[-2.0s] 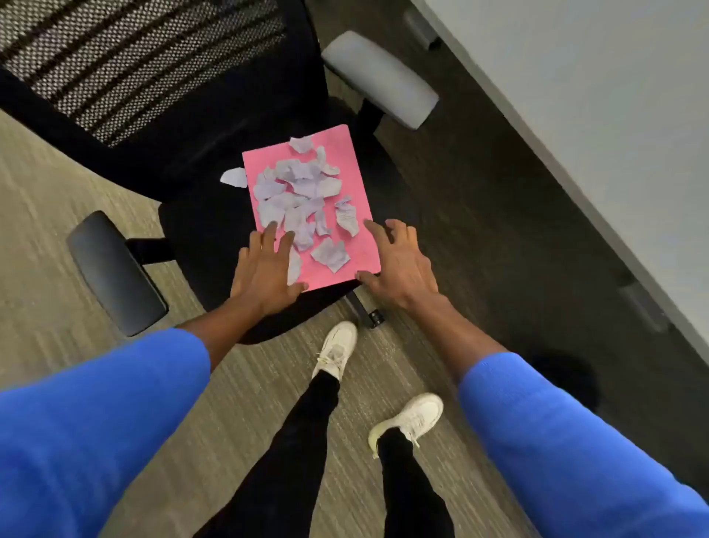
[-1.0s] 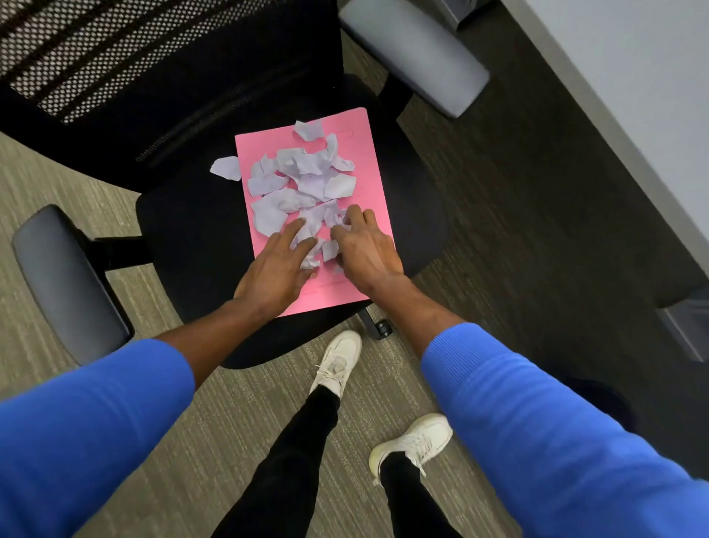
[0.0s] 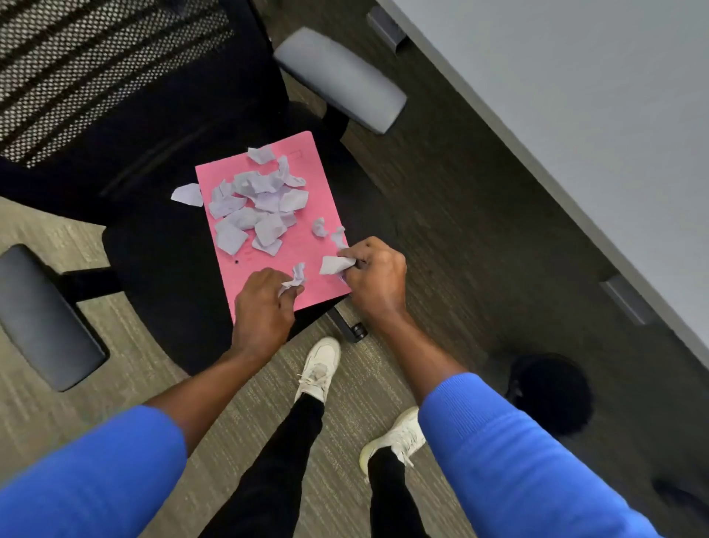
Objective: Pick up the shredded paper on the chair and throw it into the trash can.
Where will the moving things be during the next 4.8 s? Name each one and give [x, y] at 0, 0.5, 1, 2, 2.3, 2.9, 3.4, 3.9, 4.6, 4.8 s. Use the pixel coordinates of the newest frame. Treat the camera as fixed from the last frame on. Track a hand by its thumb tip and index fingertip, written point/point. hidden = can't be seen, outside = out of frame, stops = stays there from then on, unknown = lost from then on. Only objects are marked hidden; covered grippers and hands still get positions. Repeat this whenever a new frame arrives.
white paper scraps: [294, 278] [437, 310] [532, 380] hidden hidden hidden hidden hidden hidden hidden
white paper scraps: [337, 261] [480, 345] [564, 414] hidden hidden hidden hidden hidden hidden hidden
white paper scraps: [232, 236] [232, 236] [232, 236] [232, 236] [232, 236] [232, 236] [237, 229] [242, 221] [249, 227] [275, 238]
white paper scraps: hidden hidden hidden hidden hidden [289, 201] [289, 201] [277, 211] [298, 224] [322, 236]
left hand: [293, 287]/[286, 291] [434, 322]/[438, 314] [539, 391]/[526, 384] [536, 397]/[515, 391] [493, 347]/[479, 345] [318, 250]/[301, 240] [255, 260]/[229, 208] [256, 242]/[253, 218] [233, 234]/[236, 232] [257, 246]/[258, 246]
right hand: [346, 269]/[342, 252] [475, 353]/[480, 336] [562, 415]/[569, 411] [558, 388]/[564, 382] [513, 339]/[520, 322] [364, 264]/[371, 228] [266, 251]/[278, 201] [269, 236]/[273, 213] [298, 228]/[294, 223] [320, 237]/[318, 232]

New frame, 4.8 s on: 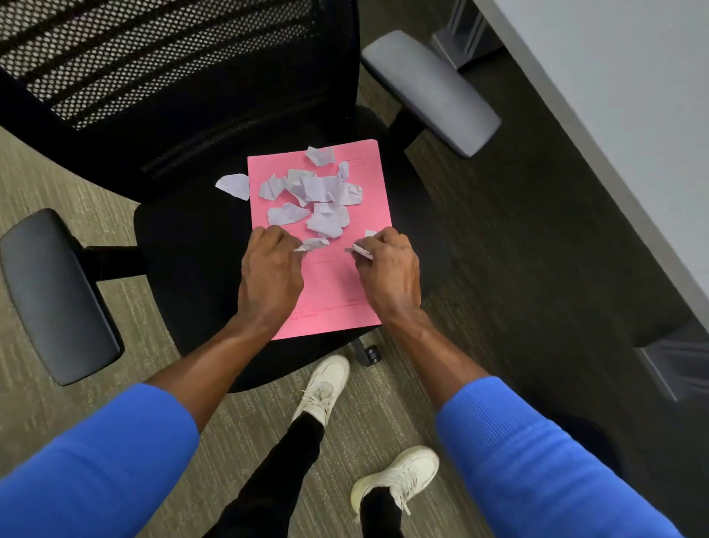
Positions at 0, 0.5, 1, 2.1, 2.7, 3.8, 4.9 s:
white paper scraps: [312, 244] [446, 306] [543, 392] [582, 449] hidden hidden hidden
white paper scraps: [362, 249] [469, 319] [574, 435] [589, 465] hidden hidden hidden
white paper scraps: [331, 203] [331, 203] [331, 203] [331, 203] [331, 203] [331, 203] [317, 214]
left hand: [293, 250]/[293, 250] [431, 309]/[432, 311] [542, 400]/[532, 394] [578, 463]/[570, 453] [516, 370]/[510, 375] [292, 227]/[268, 160] [273, 225]/[277, 221]
right hand: [361, 250]/[359, 244] [467, 329]/[465, 318] [570, 438]/[569, 436] [608, 472]/[622, 461] [560, 381]/[568, 364] [304, 234]/[326, 174] [331, 226]/[333, 220]

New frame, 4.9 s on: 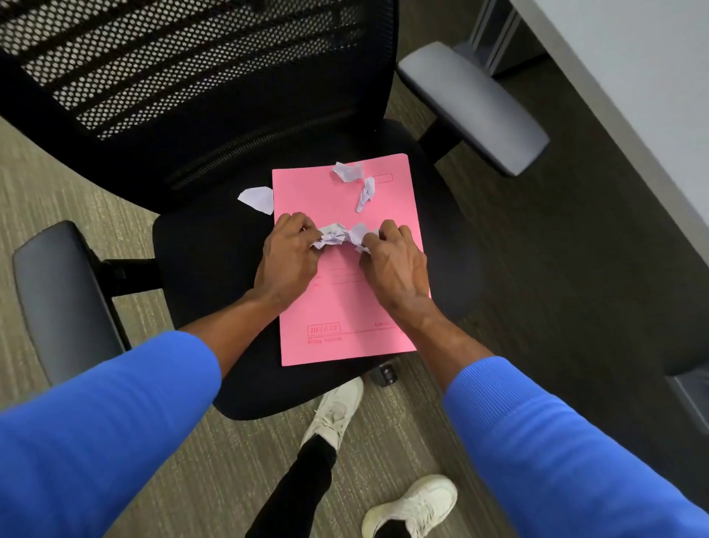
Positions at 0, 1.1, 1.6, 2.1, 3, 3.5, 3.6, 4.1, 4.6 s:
white paper scraps: [329, 235] [572, 402] [648, 515] [640, 519] hidden hidden hidden hidden hidden
white paper scraps: [358, 236] [587, 433] outside outside hidden hidden hidden hidden hidden
left hand: [311, 247]/[314, 242] [544, 403]/[553, 397] [644, 516]/[619, 506] [640, 523]/[613, 506] [602, 485]/[578, 472] [501, 366]/[484, 368] [473, 342]/[460, 346] [294, 217]/[276, 199] [261, 218]/[261, 195]
right hand: [373, 250]/[374, 244] [589, 454]/[593, 445] outside outside [639, 493]/[639, 476] [542, 363]/[550, 343] [515, 340]/[525, 318] [398, 251]/[411, 208] [368, 217]/[348, 164]

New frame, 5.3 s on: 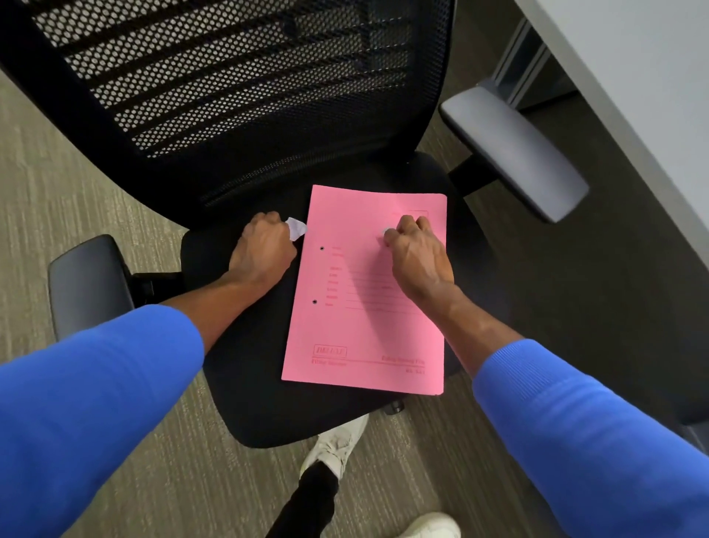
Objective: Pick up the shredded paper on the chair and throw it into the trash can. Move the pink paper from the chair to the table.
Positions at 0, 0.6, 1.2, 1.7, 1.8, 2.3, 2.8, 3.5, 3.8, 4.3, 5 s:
white paper scrap: [295, 228] [367, 247] [587, 431] outside outside outside hidden hidden hidden hidden hidden
white paper scraps: [419, 258] [451, 305] [593, 473] outside outside outside hidden hidden hidden hidden hidden
left hand: [278, 241]/[271, 237] [357, 262]/[346, 266] [560, 437]/[549, 436] outside outside outside [636, 514]/[616, 505] [418, 281]/[412, 290] [338, 267]/[317, 258] [316, 286]/[304, 285] [387, 350]/[378, 352]
right hand: [407, 248]/[396, 240] [466, 322]/[454, 312] [595, 494]/[590, 476] outside outside outside outside [501, 356]/[516, 331] [436, 320]/[459, 298] [430, 321]/[458, 300] [592, 478]/[636, 441]

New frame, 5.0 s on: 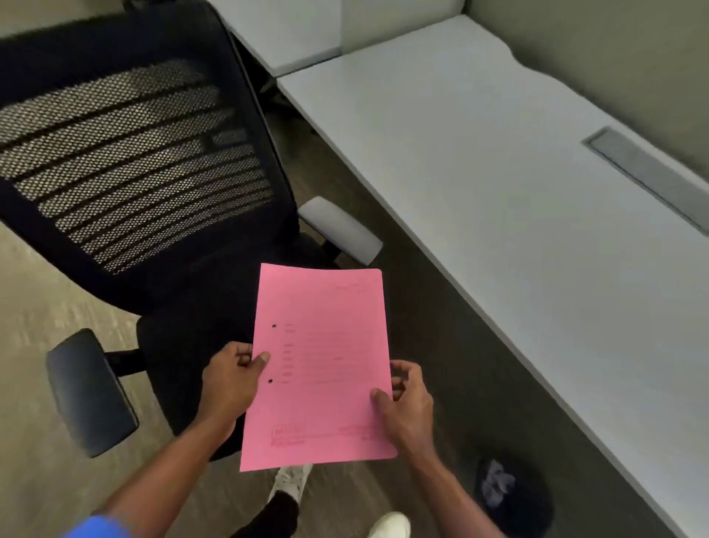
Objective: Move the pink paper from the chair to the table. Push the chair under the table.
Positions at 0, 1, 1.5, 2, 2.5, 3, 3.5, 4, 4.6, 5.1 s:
pink paper folder: [320, 364] [320, 364] [320, 364] [320, 364] [320, 364] [320, 364] [320, 364] [544, 126] [540, 117] [540, 117]
left hand: [266, 353]/[261, 355] [456, 348]/[449, 284] [470, 204]/[466, 177] [487, 126]/[500, 107] [507, 99]/[512, 89] [518, 106]/[516, 92] [512, 112]/[510, 95] [507, 115]/[508, 98] [526, 119]/[520, 118] [484, 184]/[477, 190]
right hand: [377, 392]/[391, 367] [604, 417]/[636, 375] [581, 278]/[616, 244] [594, 196]/[626, 161] [595, 161]/[622, 126] [571, 149]/[599, 124] [558, 151]/[578, 133] [550, 154]/[568, 141] [561, 169]/[558, 165] [548, 220]/[546, 217]

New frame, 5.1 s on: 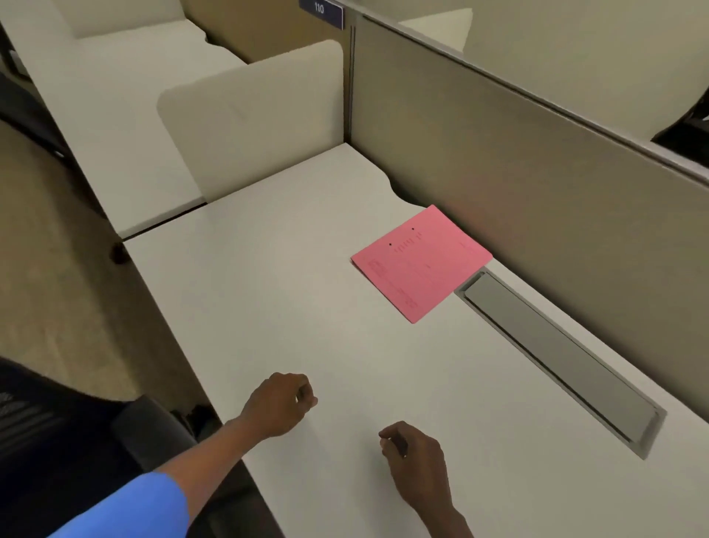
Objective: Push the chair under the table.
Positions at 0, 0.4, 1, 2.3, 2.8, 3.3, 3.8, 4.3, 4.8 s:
black mesh office chair: [72, 466] [72, 466] [72, 466] [72, 466] [24, 480] [57, 464] [57, 486] [112, 529] outside
left hand: [314, 396]/[307, 402] [225, 534]/[217, 534] outside outside outside outside outside outside outside
right hand: [386, 445]/[382, 442] outside outside outside outside outside outside outside outside

